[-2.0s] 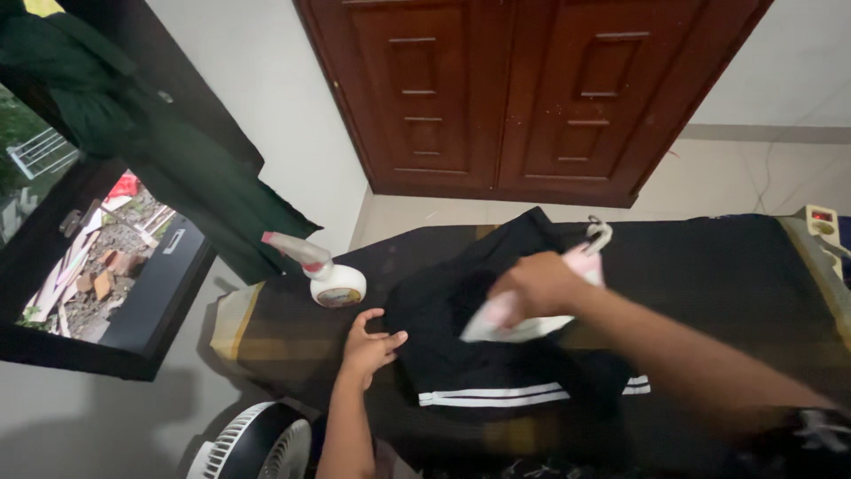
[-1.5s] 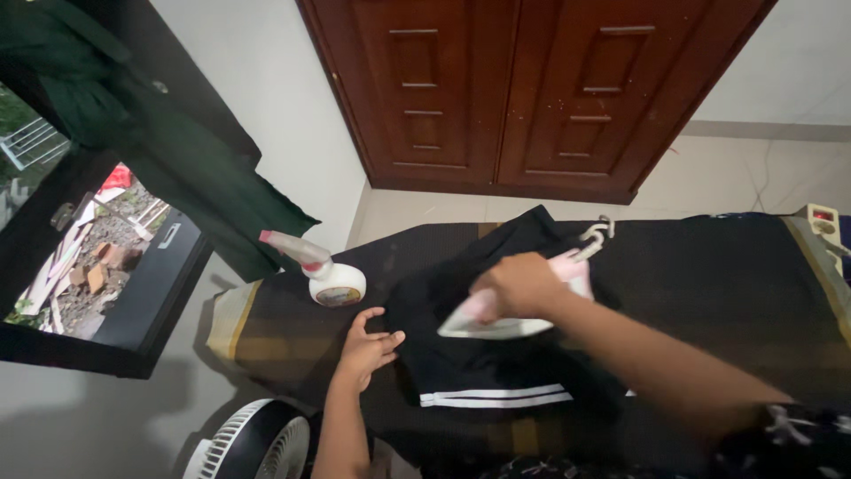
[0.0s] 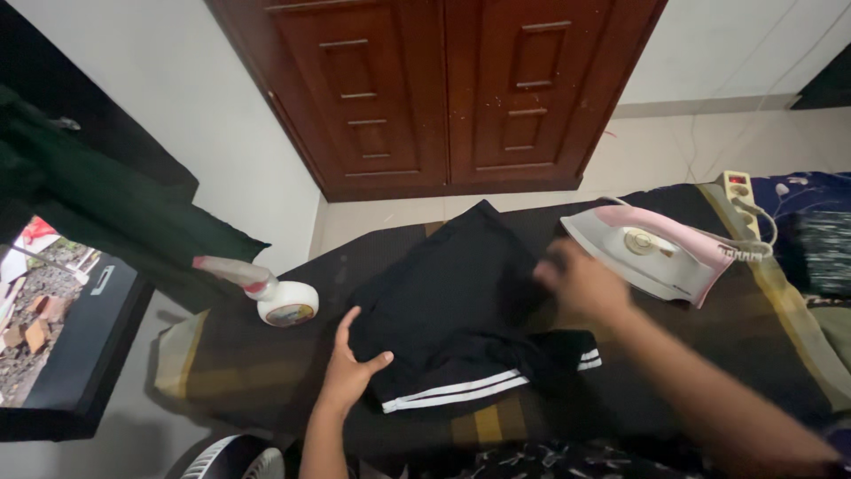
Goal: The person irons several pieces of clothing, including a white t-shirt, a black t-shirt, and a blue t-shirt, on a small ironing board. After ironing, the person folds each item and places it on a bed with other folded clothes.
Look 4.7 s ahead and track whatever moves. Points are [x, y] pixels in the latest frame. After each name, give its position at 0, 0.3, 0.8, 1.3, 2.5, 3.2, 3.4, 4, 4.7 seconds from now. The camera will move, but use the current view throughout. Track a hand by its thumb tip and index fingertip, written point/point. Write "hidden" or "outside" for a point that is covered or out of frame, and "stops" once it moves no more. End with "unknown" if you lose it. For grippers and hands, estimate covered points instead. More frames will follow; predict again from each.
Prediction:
pink and white iron: [648, 250] [648, 250] [648, 250] [648, 250] [648, 250] [648, 250] [648, 250] [648, 250] [501, 316]
black shorts with white stripes: [459, 313] [457, 306] [445, 198] [463, 310] [481, 270] [491, 281] [479, 209] [488, 294] [485, 288]
left hand: [393, 357]/[360, 305] [389, 336]/[378, 297] [375, 270]/[367, 248] [407, 314]/[396, 308] [416, 231]/[422, 235] [411, 225]/[379, 196] [399, 243]/[368, 210] [419, 335]/[399, 308] [420, 340]/[377, 308]
right hand: [540, 273]/[562, 247] [503, 291]/[490, 275] [559, 165]/[538, 136] [532, 295]/[541, 282] [572, 202]/[566, 205] [570, 191]/[592, 155] [557, 197]/[571, 162] [593, 250]/[613, 200] [450, 321]/[440, 289]

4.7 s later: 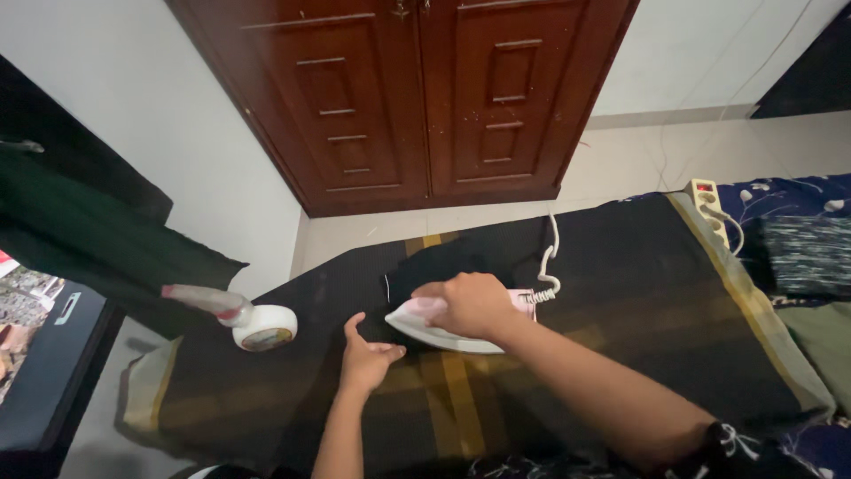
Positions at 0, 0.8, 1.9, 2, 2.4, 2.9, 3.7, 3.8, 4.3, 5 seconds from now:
pink and white iron: [463, 321] [509, 320] [514, 295] [536, 294] [618, 284] [631, 286] [487, 310] [471, 326] [469, 292] [603, 260]
black shorts with white stripes: [459, 273] [459, 273] [459, 273] [459, 273] [459, 301] [494, 292] [473, 346] [470, 338] [454, 344] [460, 337]
left hand: [403, 348]/[360, 316] [403, 346]/[362, 313] [399, 344]/[356, 308] [401, 345]/[359, 305] [487, 349]/[495, 310] [443, 243]/[458, 248] [414, 357]/[406, 354] [413, 358]/[404, 356] [410, 361]/[404, 359] [434, 321]/[416, 328]
right hand: [429, 328]/[419, 296] [484, 325]/[475, 296] [481, 280]/[488, 249] [502, 279]/[509, 247] [583, 254]/[602, 227] [597, 254]/[619, 226] [450, 310]/[443, 272] [431, 328]/[427, 295] [440, 292]/[437, 258] [570, 245]/[574, 203]

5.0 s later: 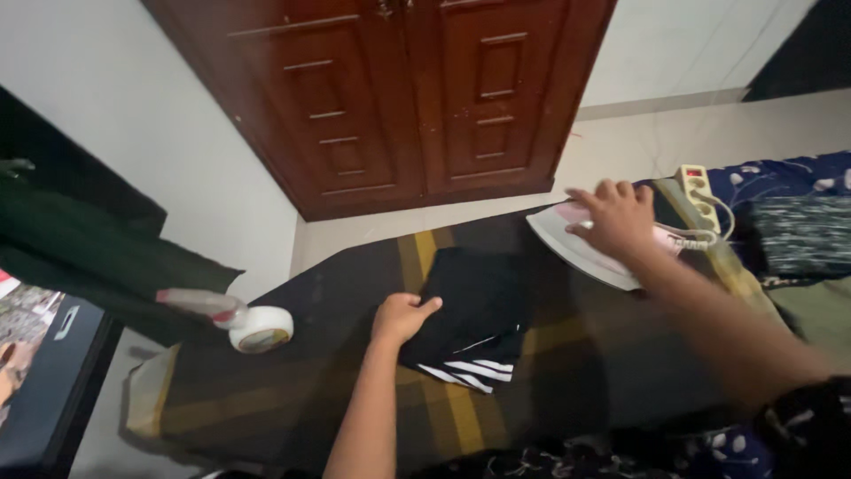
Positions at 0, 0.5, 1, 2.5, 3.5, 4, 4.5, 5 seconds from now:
pink and white iron: [601, 242] [634, 246] [634, 246] hidden hidden hidden hidden hidden
black shorts with white stripes: [472, 315] [479, 246] [488, 315] outside outside outside outside outside
left hand: [437, 309]/[420, 317] [503, 284]/[517, 280] [456, 316]/[417, 304] outside outside outside outside outside
right hand: [568, 228]/[570, 188] [577, 205]/[501, 229] [536, 318]/[549, 291] outside outside outside outside outside

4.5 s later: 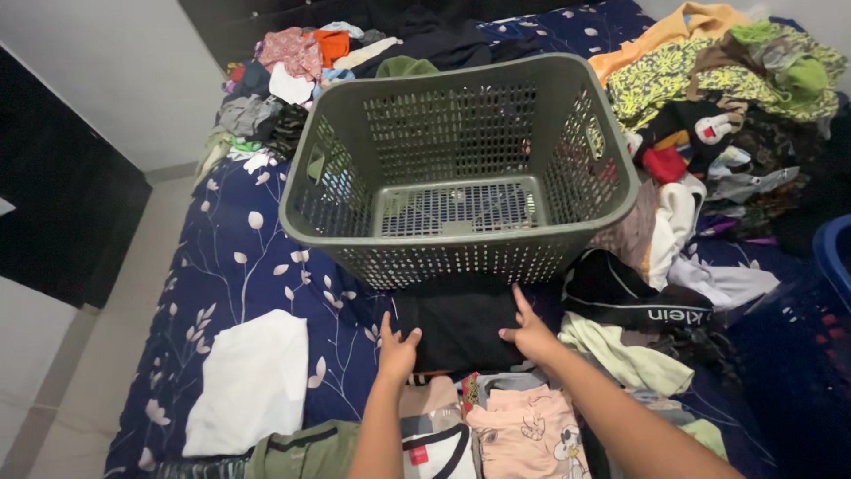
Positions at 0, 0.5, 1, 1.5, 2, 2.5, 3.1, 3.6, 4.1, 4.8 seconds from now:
black shorts with white stripes: [457, 323] [450, 318] [513, 304] [465, 342] stops
folded orange garment: [465, 352] [467, 358] [440, 318] [298, 366] outside outside outside outside hidden hidden
left hand: [418, 334]/[386, 315] [424, 365]/[423, 366] [415, 320]/[412, 315] [265, 380]/[260, 367] outside outside outside outside outside outside
right hand: [500, 336]/[516, 287] [482, 316]/[489, 259] [516, 304]/[506, 245] [525, 338]/[514, 286] outside/[579, 469] outside outside outside outside outside

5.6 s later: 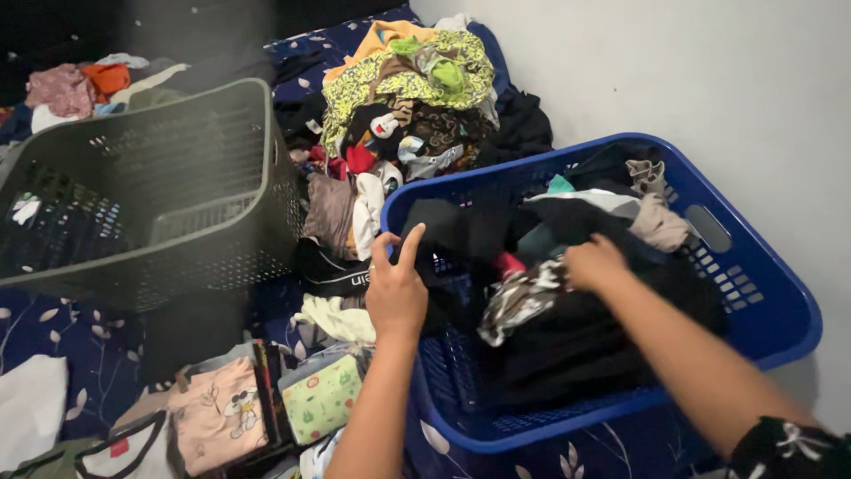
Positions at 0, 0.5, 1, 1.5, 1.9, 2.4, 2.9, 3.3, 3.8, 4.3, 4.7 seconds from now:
crumpled black garment: [449, 246] [459, 300] [449, 320] [455, 329] [405, 297] [446, 317] [432, 341] [431, 341] [439, 364] outside hidden
brown and white patterned garment: [523, 297] [457, 182] [417, 247] [400, 246] [357, 243] [388, 218] [394, 244] [387, 242] [340, 278] outside hidden
red and white garment: [509, 265] [509, 265] [509, 265] [509, 265] [499, 321] [456, 174] [460, 273] [456, 265] [361, 247] outside hidden
navy shorts with yellow lettering: [641, 250] [641, 250] [641, 250] [641, 250] [641, 250] [641, 250] [624, 250] [737, 105] [424, 238] hidden hidden
left hand: [407, 271]/[419, 227] [475, 275]/[408, 214] [420, 261]/[406, 245] [458, 262]/[411, 239] [339, 236]/[326, 234] [445, 245]/[445, 240] [440, 273]/[414, 239] [432, 265]/[404, 235] [378, 259]/[385, 255] outside unknown
right hand: [574, 284]/[579, 273] [472, 209]/[455, 197] [525, 300]/[528, 296] [453, 203]/[448, 200] [514, 325]/[516, 310] [457, 204]/[447, 192] [615, 250]/[620, 232] [847, 63]/[839, 63] [399, 315]/[404, 293] outside unknown

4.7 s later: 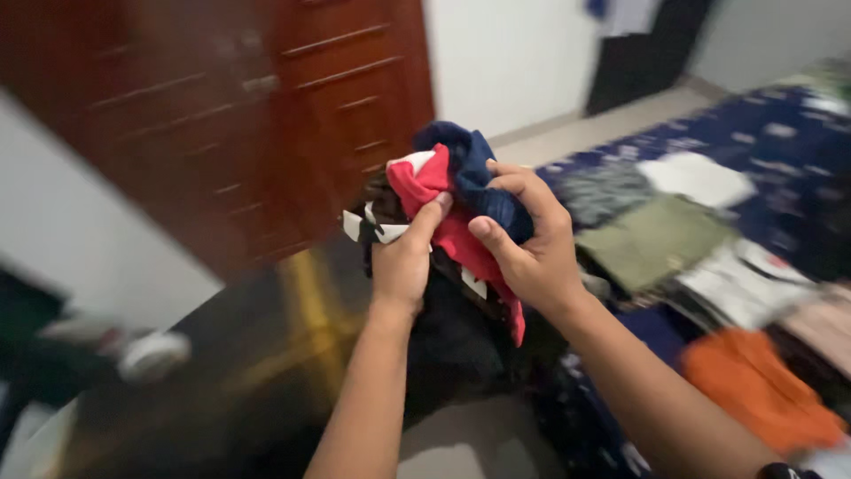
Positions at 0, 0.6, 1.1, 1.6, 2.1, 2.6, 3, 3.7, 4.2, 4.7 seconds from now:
crumpled black garment: [459, 346] [166, 468] [161, 460] [126, 412] [115, 434] stops
brown and white patterned garment: [382, 220] outside outside outside [29, 448] stops
red and white garment: [439, 213] [78, 382] [55, 410] [25, 386] [35, 386] stops
navy shorts with yellow lettering: [476, 180] [99, 318] [104, 290] [159, 267] [269, 245] [303, 236] [301, 197] [304, 270] [288, 250] [262, 195]
left hand: [441, 201]/[439, 184] [18, 386]/outside [33, 431]/[70, 450] [58, 380]/outside [285, 246]/[278, 239] [251, 252]/[266, 232] [258, 206]/[285, 182] [300, 314]/[289, 323] [228, 267]/[228, 267] [206, 192]/[167, 167]
right hand: [471, 222]/[489, 192] [139, 295]/[150, 280] [124, 255]/[136, 245] [175, 227]/[186, 222] [269, 220]/[262, 214] [375, 223]/[346, 206] [367, 197]/[348, 178] [377, 262]/[398, 251] [368, 212]/[371, 216] [348, 154]/[346, 141]

